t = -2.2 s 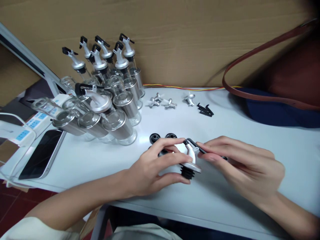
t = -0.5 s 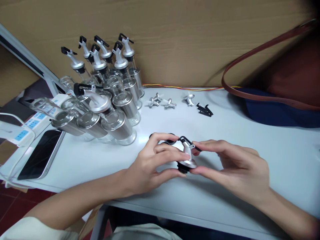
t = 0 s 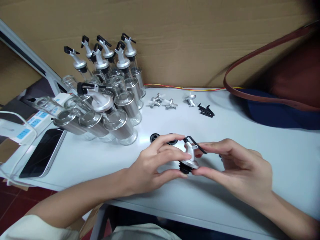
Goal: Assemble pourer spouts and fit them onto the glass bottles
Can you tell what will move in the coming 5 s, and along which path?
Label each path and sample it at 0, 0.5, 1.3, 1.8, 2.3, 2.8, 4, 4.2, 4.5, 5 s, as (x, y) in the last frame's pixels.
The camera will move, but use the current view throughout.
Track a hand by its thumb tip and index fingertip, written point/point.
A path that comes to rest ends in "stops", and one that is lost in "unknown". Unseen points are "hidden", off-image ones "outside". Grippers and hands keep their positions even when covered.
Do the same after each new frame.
silver pourer spout with black stopper: (189, 158) (188, 157) (189, 156) (189, 157) (189, 157) (185, 155) (184, 156) (186, 164) (193, 163) (216, 150)
black spout lever: (194, 143) (195, 146) (193, 139) (194, 141) (196, 143) (189, 141) hidden hidden hidden (214, 125)
left hand: (189, 178)/(194, 162) (184, 173)/(191, 161) (182, 170)/(193, 160) (183, 173)/(194, 164) (184, 175)/(193, 161) (183, 173)/(188, 156) (184, 171)/(195, 144) (185, 178)/(194, 163) (178, 174)/(193, 166) (81, 110)/(61, 102)
right hand: (192, 172)/(199, 155) (193, 158)/(200, 154) (195, 149)/(195, 142) (196, 147)/(194, 142) (197, 153)/(195, 141) (190, 165)/(191, 147) (188, 167)/(188, 150) (185, 174)/(190, 161) (191, 168)/(189, 155) (221, 163)/(213, 152)

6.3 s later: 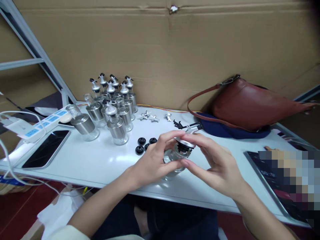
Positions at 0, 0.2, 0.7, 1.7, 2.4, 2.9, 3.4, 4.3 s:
silver pourer spout with black stopper: (186, 141) (189, 141) (189, 144) (186, 151) (194, 165) (194, 165) (194, 165) (197, 166)
black spout lever: (193, 126) (197, 128) (196, 131) (195, 141) (206, 159) (204, 161) (203, 159) (203, 158)
glass bottle with steel sleeve: (174, 160) (176, 161) (173, 164) (171, 166) (175, 178) (174, 178) (175, 177) (187, 180)
left hand: (188, 165)/(185, 135) (190, 168)/(189, 137) (158, 165)/(153, 167) unknown
right hand: (182, 160)/(181, 138) (185, 158)/(181, 141) (176, 164)/(182, 142) (177, 160)/(177, 153) (196, 167)/(205, 171) (189, 170)/(197, 162) (192, 171)/(185, 158) (198, 172)/(186, 156)

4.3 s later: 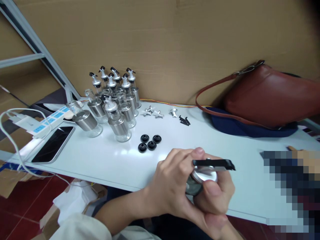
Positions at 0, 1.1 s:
silver pourer spout with black stopper: (205, 173) (120, 158)
black spout lever: (214, 163) (118, 148)
glass bottle with steel sleeve: (193, 185) (123, 172)
left hand: (238, 233)/(205, 151) (118, 172)/(116, 151)
right hand: (207, 180)/(193, 159) (134, 197)/(140, 164)

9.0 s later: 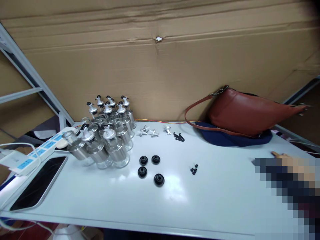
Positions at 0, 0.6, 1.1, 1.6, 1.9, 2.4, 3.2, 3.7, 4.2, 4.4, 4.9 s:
silver spout body: (154, 133) (154, 133) (154, 133) (157, 133) (170, 131) (154, 131) (189, 139) (187, 150) (181, 173) (180, 174) (183, 179)
silver spout body: (167, 130) (167, 130) (167, 130) (166, 128) (165, 127) (148, 130) (150, 133) stops

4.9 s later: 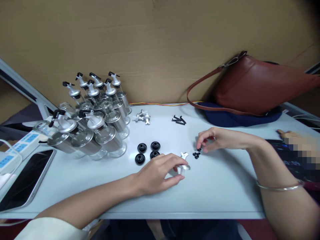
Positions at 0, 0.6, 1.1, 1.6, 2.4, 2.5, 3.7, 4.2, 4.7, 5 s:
silver spout body: (183, 164) (181, 155) (181, 155) (181, 155) (185, 160) (185, 160) (193, 154) (185, 150) (183, 142) (180, 140)
small black spout cap: (199, 150) (188, 140) (187, 145) (187, 146) (191, 152) (191, 152) (195, 146) (195, 145) hidden hidden
black ribbed stopper: (140, 159) (140, 159) (140, 159) (140, 159) (140, 159) (140, 159) hidden hidden (164, 140) (163, 139)
left hand: (183, 176)/(188, 168) (177, 165)/(184, 157) (178, 166)/(185, 157) (178, 167)/(185, 158) (181, 174)/(190, 165) (181, 174)/(190, 165) (159, 138)/(163, 137) (157, 141)/(153, 144) (158, 133)/(158, 139) (160, 132)/(156, 139)
right hand: (202, 153)/(198, 151) (188, 143)/(183, 140) (186, 147)/(185, 146) (188, 146)/(179, 143) (192, 153)/(181, 156) (193, 153)/(182, 157) (189, 146)/(189, 150) (191, 147)/(186, 145) (187, 144)/(187, 141) (187, 146)/(188, 139)

